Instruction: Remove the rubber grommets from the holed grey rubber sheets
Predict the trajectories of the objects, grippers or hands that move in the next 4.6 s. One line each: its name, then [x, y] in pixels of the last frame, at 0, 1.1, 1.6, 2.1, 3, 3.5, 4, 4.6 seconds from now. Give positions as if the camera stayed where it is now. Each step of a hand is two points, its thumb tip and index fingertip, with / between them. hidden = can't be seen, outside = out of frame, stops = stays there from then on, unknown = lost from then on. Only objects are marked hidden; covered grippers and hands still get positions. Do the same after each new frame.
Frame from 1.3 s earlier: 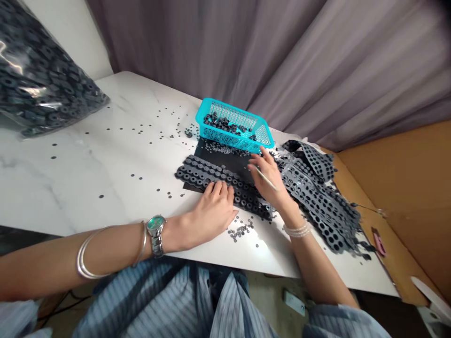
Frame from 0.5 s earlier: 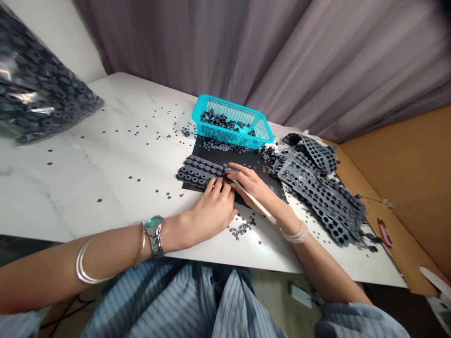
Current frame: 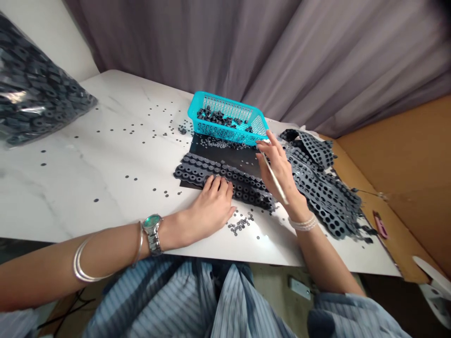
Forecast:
grey rubber sheet with rows of grommets: [225, 182] [225, 181] [224, 181] [232, 183] stops
slim metal tweezers: [273, 177] [249, 181] [246, 193] [279, 163] [245, 185] [241, 198] [254, 181] [249, 186]
left hand: [234, 204]/[231, 182] [231, 202]/[229, 183] [231, 202]/[229, 181] [238, 202]/[237, 181] [226, 196]/[222, 177] [225, 196]/[222, 177] [230, 198]/[224, 178] [229, 198]/[223, 178]
right hand: [257, 156]/[248, 151] [226, 175]/[219, 174] [233, 165]/[225, 167] [262, 147]/[250, 143] [224, 175]/[218, 175] [228, 171]/[221, 172] [230, 171]/[227, 173] [226, 175]/[222, 176]

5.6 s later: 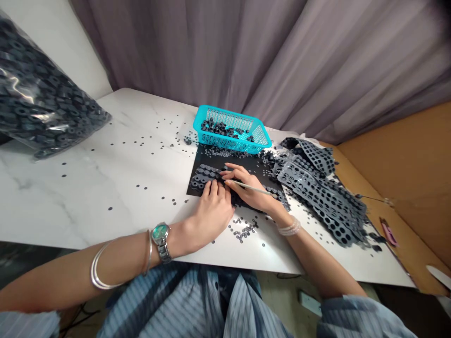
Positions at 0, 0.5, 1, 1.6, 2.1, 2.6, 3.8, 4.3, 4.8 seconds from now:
slim metal tweezers: [250, 188] [245, 194] [262, 177] [245, 184] [238, 194] [257, 173] [233, 188] [244, 176] [245, 167]
left hand: [232, 204]/[225, 186] [230, 204]/[226, 187] [232, 204]/[227, 184] [230, 204]/[226, 185] [228, 203]/[225, 190] [232, 204]/[228, 185] [222, 203]/[220, 193] [228, 202]/[222, 184] [227, 201]/[223, 184]
right hand: [227, 181]/[223, 181] [224, 183]/[220, 182] [244, 164]/[242, 166] [222, 179]/[218, 180] [219, 180]/[215, 182] [239, 162]/[237, 164] [213, 179]/[209, 180] [226, 161]/[223, 162] [220, 162]/[216, 164]

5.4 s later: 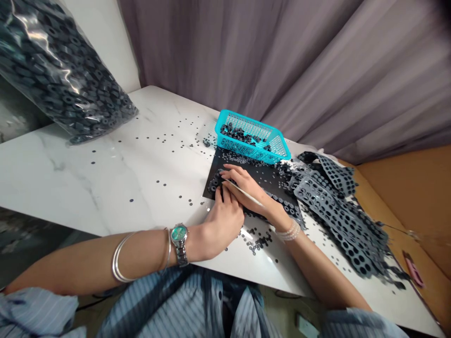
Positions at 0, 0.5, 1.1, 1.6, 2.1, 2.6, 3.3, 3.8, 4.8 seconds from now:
grey rubber sheet with rows of grommets: [254, 200] [252, 201] [246, 198] [229, 189] stops
slim metal tweezers: [245, 192] [245, 185] [305, 180] [316, 220] [320, 244] [305, 255] [317, 242] [299, 247] [308, 226]
left hand: [235, 210]/[236, 197] [240, 210]/[237, 191] [220, 190]/[219, 185] [255, 216]/[263, 204] [261, 231]/[265, 218] [261, 233]/[261, 222] [262, 233]/[262, 221] [262, 234]/[261, 221] [264, 233]/[266, 215]
right hand: [226, 181]/[221, 181] [231, 165]/[225, 165] [287, 163]/[284, 164] [290, 202]/[281, 199] [289, 221]/[280, 216] [283, 221]/[275, 215] [287, 219]/[280, 216] [276, 217]/[269, 213] [279, 207]/[273, 204]

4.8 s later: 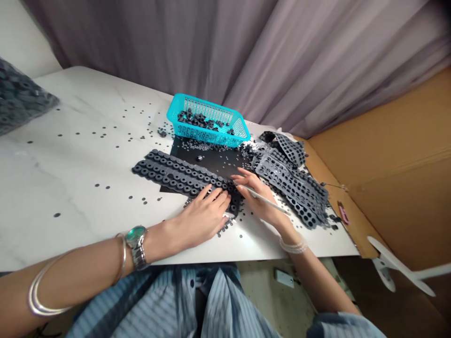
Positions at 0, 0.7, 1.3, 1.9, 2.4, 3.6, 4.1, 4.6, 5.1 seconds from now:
grey rubber sheet with rows of grommets: [187, 179] [186, 180] [187, 179] [186, 179] [186, 179] [193, 175] stops
slim metal tweezers: [264, 199] [247, 209] [259, 194] [249, 206] [247, 209] [246, 187] [237, 194] [248, 178] [237, 186]
left hand: [228, 215]/[231, 198] [228, 215]/[231, 200] [227, 215]/[229, 199] [226, 216]/[225, 202] [226, 216]/[226, 202] [220, 202]/[221, 186] stops
right hand: [239, 187]/[235, 185] [235, 187]/[227, 187] [236, 184]/[233, 183] [227, 190]/[221, 189] [225, 189]/[220, 189] [224, 177]/[220, 176] [221, 178]/[216, 177] [229, 167]/[227, 167] [217, 176]/[213, 174]

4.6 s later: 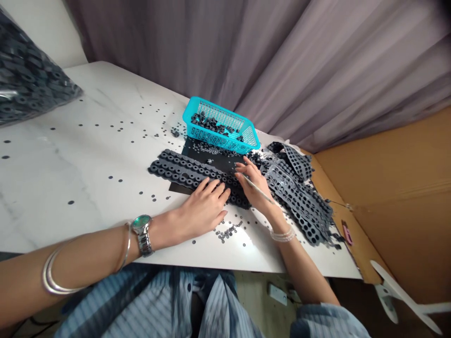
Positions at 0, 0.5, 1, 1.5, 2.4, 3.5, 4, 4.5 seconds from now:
grey rubber sheet with rows of grommets: [203, 177] [203, 178] [205, 179] [207, 178] [208, 178] [211, 179] [212, 179] [215, 181]
slim metal tweezers: [256, 187] [244, 193] [237, 202] [257, 173] [240, 190] [244, 182] [236, 195] [259, 175]
right hand: [238, 174]/[236, 173] [225, 181]/[221, 178] [230, 176]/[223, 177] [235, 166]/[232, 167] [222, 177]/[219, 177] [223, 174]/[222, 174] [222, 175]/[216, 173] [249, 161]/[238, 161]

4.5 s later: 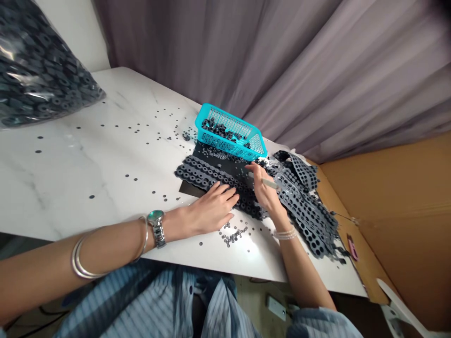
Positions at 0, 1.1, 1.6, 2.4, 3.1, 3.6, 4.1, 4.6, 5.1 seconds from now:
slim metal tweezers: [266, 182] [248, 197] [253, 195] [250, 195] [249, 196] [255, 190] [247, 195] [253, 187] [248, 187]
left hand: [233, 211]/[239, 196] [231, 206]/[229, 192] [229, 206]/[229, 192] [230, 206]/[227, 191] [230, 207]/[226, 194] [229, 200]/[227, 189] [225, 201]/[223, 190] [225, 202]/[223, 192] [226, 201]/[227, 189]
right hand: [257, 168]/[245, 167] [233, 185]/[228, 182] [243, 176]/[238, 174] [231, 182]/[228, 182] [241, 174]/[235, 171] [235, 178]/[233, 177] [228, 182]/[224, 181] [242, 169]/[237, 168] [227, 177]/[225, 176]

